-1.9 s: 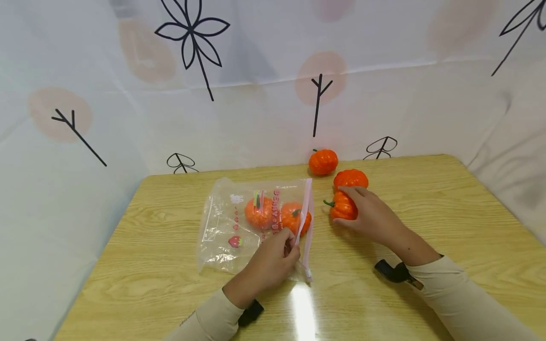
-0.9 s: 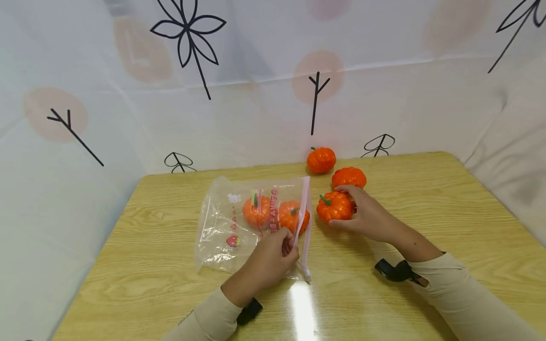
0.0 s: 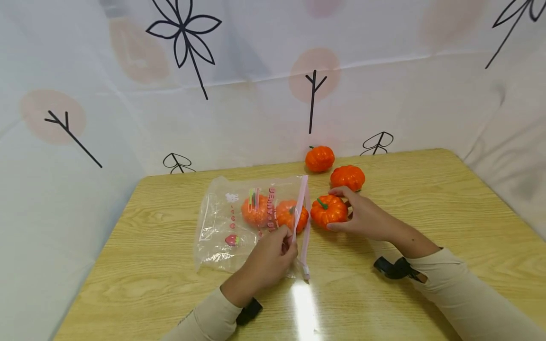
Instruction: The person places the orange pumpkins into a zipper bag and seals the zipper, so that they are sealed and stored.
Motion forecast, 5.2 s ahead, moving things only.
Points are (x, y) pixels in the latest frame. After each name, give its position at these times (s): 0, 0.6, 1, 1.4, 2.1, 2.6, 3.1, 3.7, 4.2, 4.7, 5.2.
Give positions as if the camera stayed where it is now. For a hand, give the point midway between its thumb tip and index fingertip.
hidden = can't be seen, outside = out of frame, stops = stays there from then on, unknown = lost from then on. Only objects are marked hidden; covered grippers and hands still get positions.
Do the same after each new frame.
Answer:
small orange pumpkin: (328, 212) (326, 214) (322, 216) (319, 216) (317, 219) (314, 218) (311, 219) (305, 218) (302, 218) (298, 217) (293, 216)
small orange pumpkin: (292, 217) (292, 217) (287, 218) (283, 218) (279, 222) (277, 222) (273, 223) (269, 223) (266, 224) (260, 225) (256, 225)
small orange pumpkin: (257, 210) (257, 210) (257, 210) (250, 211) (246, 214) (243, 217) (240, 216) (237, 216) (233, 217) (228, 218) (223, 220)
left hand: (301, 248) (298, 251) (299, 251) (300, 251) (304, 254) (307, 258) stops
right hand: (337, 210) (334, 211) (331, 213) (327, 215) (323, 218) (321, 218) (319, 218) (317, 218) (313, 219) (308, 218) (305, 217)

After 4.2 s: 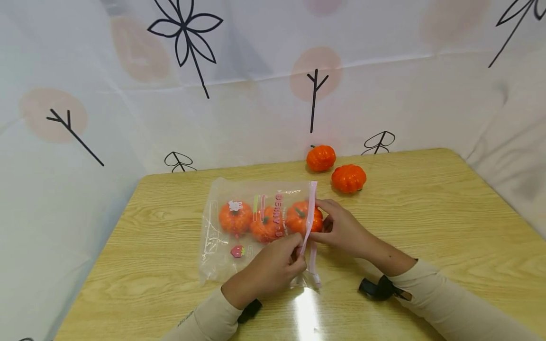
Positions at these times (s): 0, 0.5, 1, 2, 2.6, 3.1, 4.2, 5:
clear zipper bag with pink zipper: (260, 230) (259, 231) (258, 232) (258, 217) (257, 216) (254, 214) stops
small orange pumpkin: (304, 219) (299, 218) (294, 217) (294, 203) (294, 201) (290, 200) (286, 203) (286, 203)
small orange pumpkin: (267, 224) (262, 225) (257, 226) (259, 207) (259, 206) (256, 205) (251, 208) (251, 208)
small orange pumpkin: (235, 218) (229, 219) (225, 221) (228, 200) (229, 198) (227, 196) stops
left hand: (308, 260) (308, 260) (308, 259) (301, 249) (297, 255) (296, 252) (295, 243) (295, 243)
right hand: (314, 220) (309, 218) (306, 217) (304, 203) (306, 198) (308, 198) (321, 189) (345, 178)

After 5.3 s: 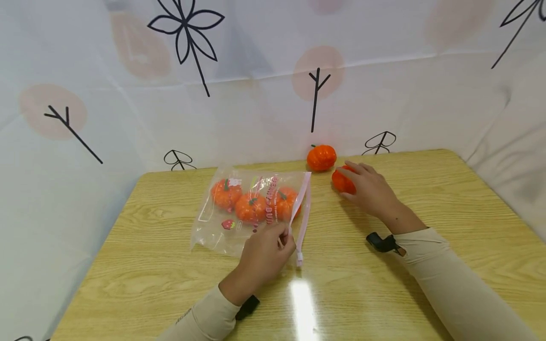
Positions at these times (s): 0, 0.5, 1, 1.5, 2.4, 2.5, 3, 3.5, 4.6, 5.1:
small orange pumpkin: (348, 180) (349, 179) (348, 179) (343, 181) (331, 198) (329, 200) (321, 209) (317, 214) (313, 228) (312, 229)
right hand: (348, 183) (354, 182) (354, 181) (347, 177) (333, 189) (331, 191) (324, 198) (320, 202) (314, 214) (312, 216)

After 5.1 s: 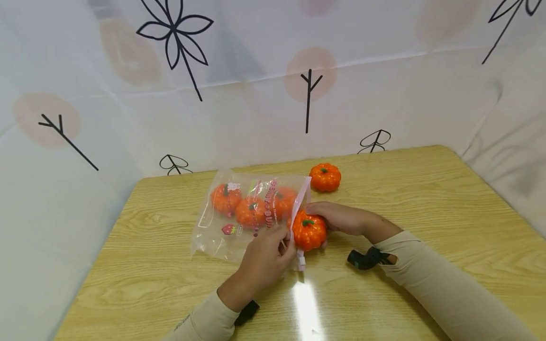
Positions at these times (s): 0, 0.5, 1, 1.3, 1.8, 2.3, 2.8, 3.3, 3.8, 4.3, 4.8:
small orange pumpkin: (309, 231) (306, 231) (300, 229) (297, 225) (295, 225) (289, 221) (286, 221) stops
left hand: (299, 248) (300, 250) (300, 251) (300, 250) (300, 251) (300, 251) (300, 251) (301, 250) (303, 248) (301, 245) (296, 236)
right hand: (309, 217) (307, 216) (303, 213) (302, 212) (304, 210) (301, 213) (300, 216) (298, 217) (300, 219) (307, 210) (327, 188)

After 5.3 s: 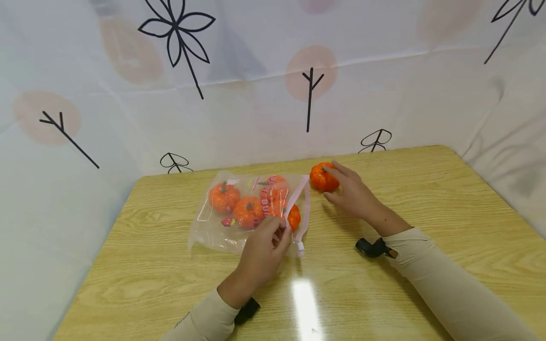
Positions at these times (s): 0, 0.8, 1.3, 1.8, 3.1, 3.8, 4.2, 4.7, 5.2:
small orange pumpkin: (325, 177) (325, 178) (324, 179) (325, 184) (325, 191) (316, 204) (313, 204) (310, 205) (307, 202)
right hand: (334, 181) (338, 182) (338, 183) (336, 187) (335, 187) (326, 200) (321, 202) stops

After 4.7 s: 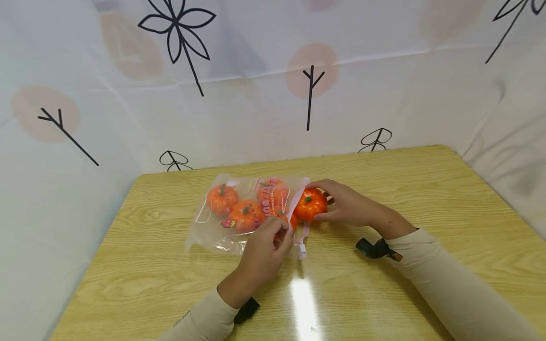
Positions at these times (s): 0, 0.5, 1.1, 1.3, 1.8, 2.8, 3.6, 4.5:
small orange pumpkin: (310, 204) (307, 201) (305, 202) (304, 202) (300, 201) (294, 201) (291, 198) (284, 197)
right hand: (318, 204) (318, 202) (315, 201) (314, 202) (314, 199) (315, 202) (313, 200) (306, 203)

